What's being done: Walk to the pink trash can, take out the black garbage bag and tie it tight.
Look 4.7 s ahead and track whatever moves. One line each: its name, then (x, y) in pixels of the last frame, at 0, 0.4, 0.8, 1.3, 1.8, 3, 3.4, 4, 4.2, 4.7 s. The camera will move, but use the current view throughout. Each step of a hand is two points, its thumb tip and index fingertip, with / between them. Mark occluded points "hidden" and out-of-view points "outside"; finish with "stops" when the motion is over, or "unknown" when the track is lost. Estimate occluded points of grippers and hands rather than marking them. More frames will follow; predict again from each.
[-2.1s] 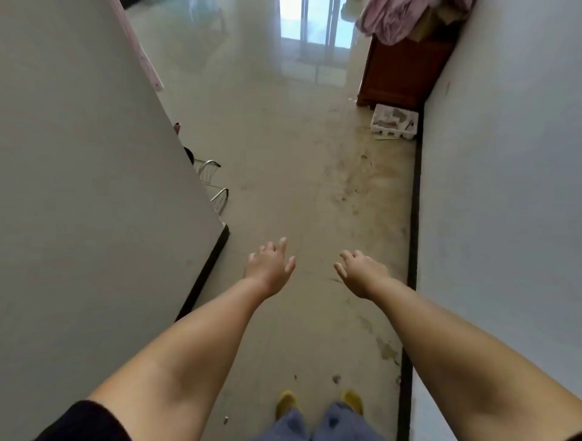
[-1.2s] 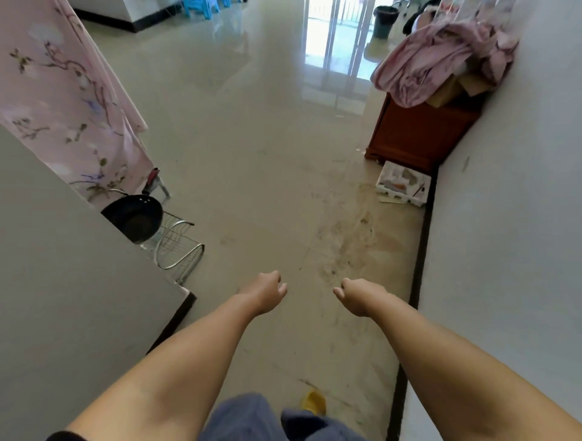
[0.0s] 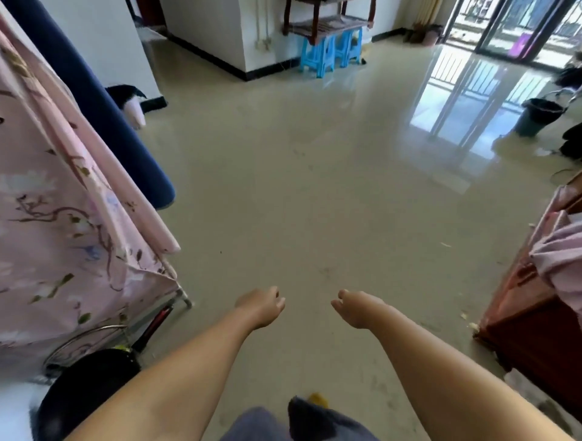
pink trash can: (133, 109) (133, 109) (133, 109) (133, 109) (133, 109) (133, 109) (133, 109) (130, 104) (130, 103) (127, 95)
left hand: (282, 297)/(273, 302) (252, 202)/(245, 212) (218, 143)/(214, 152) (190, 95)/(189, 102) (143, 68)/(142, 75) (104, 62)/(104, 69) (120, 95)/(121, 101) (118, 102)/(118, 105) (116, 104)/(117, 107) (120, 111)/(126, 113)
right hand: (336, 299)/(342, 292) (290, 200)/(295, 200) (246, 141)/(253, 144) (214, 90)/(219, 95) (170, 65)/(176, 70) (125, 57)/(131, 62) (134, 89)/(140, 96) (136, 97)/(136, 97) (137, 99)/(138, 103) (143, 95)/(144, 99)

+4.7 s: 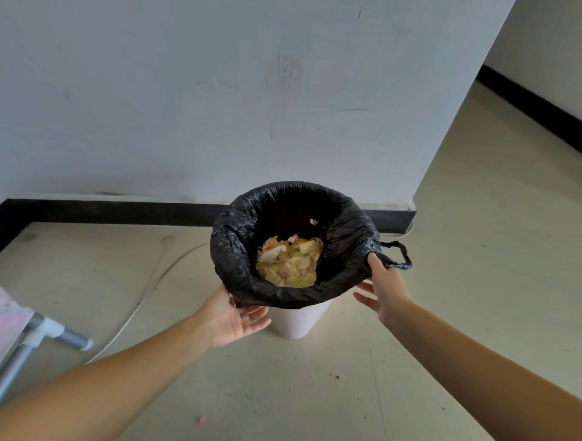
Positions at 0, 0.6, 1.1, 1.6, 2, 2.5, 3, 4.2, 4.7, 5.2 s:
pink trash can: (295, 284) (295, 284) (295, 284) (295, 284) (295, 284) (295, 284) (295, 284) (227, 228) stops
black garbage bag: (296, 246) (291, 241) (290, 243) (293, 239) (314, 229) (310, 245) (294, 256) (348, 200) (339, 329) (341, 321)
left hand: (241, 277)/(259, 292) (224, 220)/(234, 209) (283, 222)/(293, 218) (256, 188)/(264, 178) (329, 268)/(320, 274) (333, 205)/(307, 205) (296, 227)/(309, 227) (215, 225)/(200, 228) (313, 281)/(312, 279) (305, 251)/(311, 236)
right hand: (367, 254)/(361, 262) (364, 225)/(353, 230) (305, 234)/(291, 215) (333, 222)/(315, 217) (301, 239)/(300, 245) (322, 244)/(323, 252) (320, 238)/(301, 231) (408, 139)/(398, 126) (359, 281)/(352, 281) (363, 252)/(361, 257)

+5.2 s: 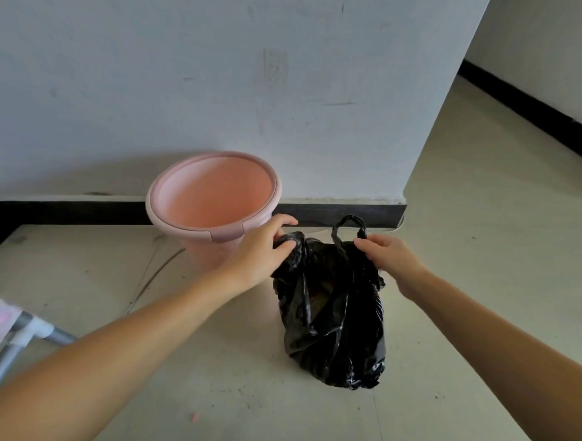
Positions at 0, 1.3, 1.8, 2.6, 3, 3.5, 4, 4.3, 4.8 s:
black garbage bag: (331, 309) (302, 292) (308, 316) (314, 313) (309, 324) (308, 326) stops
left hand: (294, 240)/(300, 226) (304, 208)/(308, 204) (341, 207)/(333, 226) (330, 271)/(337, 248) (308, 225)/(326, 258) (242, 284)/(231, 295) (203, 288)/(205, 295) (304, 251)/(317, 234) (318, 249)/(313, 259)
right hand: (352, 241)/(350, 246) (316, 192)/(326, 206) (289, 245)/(287, 238) (324, 214)/(317, 240) (315, 241)/(318, 231) (389, 280)/(384, 284) (385, 293)/(391, 308) (344, 229)/(347, 237) (315, 247)/(311, 253)

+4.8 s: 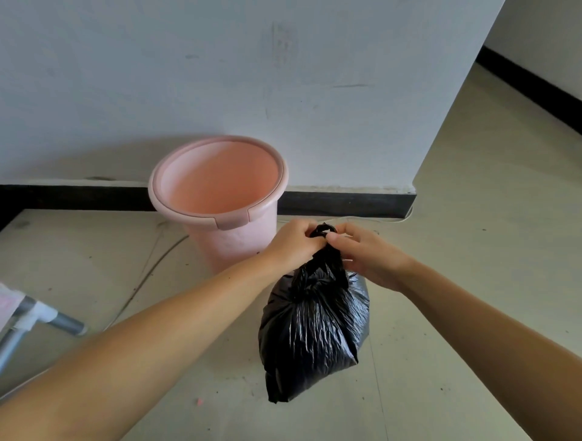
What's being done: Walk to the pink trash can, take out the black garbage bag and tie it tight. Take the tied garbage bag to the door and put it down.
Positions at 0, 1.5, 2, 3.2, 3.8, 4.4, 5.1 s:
black garbage bag: (313, 320) (492, 204) hidden hidden hidden hidden hidden
left hand: (327, 238)/(322, 248) (440, 93)/(399, 142) unknown
right hand: (324, 236)/(320, 242) (535, 102)/outside unknown

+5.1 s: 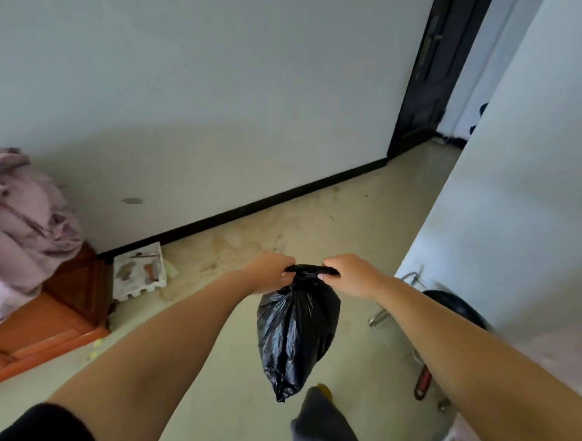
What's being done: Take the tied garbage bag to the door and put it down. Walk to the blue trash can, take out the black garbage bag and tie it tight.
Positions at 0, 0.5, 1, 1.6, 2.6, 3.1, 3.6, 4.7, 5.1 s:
black garbage bag: (298, 329) (324, 197) (332, 140) (378, 115) (406, 108) (399, 131) (386, 153) (382, 157) (382, 157)
left hand: (293, 270)/(285, 275) (317, 168)/(313, 170) (340, 121)/(338, 124) (379, 102)/(376, 104) (404, 100)/(402, 104) (386, 113)/(386, 116) (379, 116)/(380, 116) (377, 92)/(374, 97) (362, 108)/(360, 115)
right hand: (321, 274)/(337, 278) (335, 169)/(343, 171) (352, 127)/(356, 128) (389, 101)/(391, 107) (411, 99)/(417, 97) (396, 126)/(400, 125) (388, 151)/(392, 149) (386, 92)/(382, 95) (365, 105)/(360, 110)

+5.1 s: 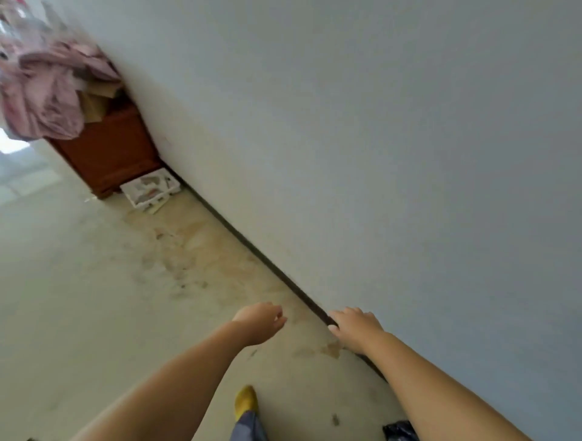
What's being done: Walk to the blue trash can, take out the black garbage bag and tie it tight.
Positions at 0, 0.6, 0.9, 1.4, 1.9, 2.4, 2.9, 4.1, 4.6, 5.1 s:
left hand: (286, 315)/(277, 316) (55, 285)/(59, 293) (19, 254)/(22, 265) outside outside outside outside outside outside outside
right hand: (329, 322)/(331, 316) (96, 273)/(106, 267) (51, 242)/(63, 241) (2, 174)/(16, 178) outside outside outside outside outside outside

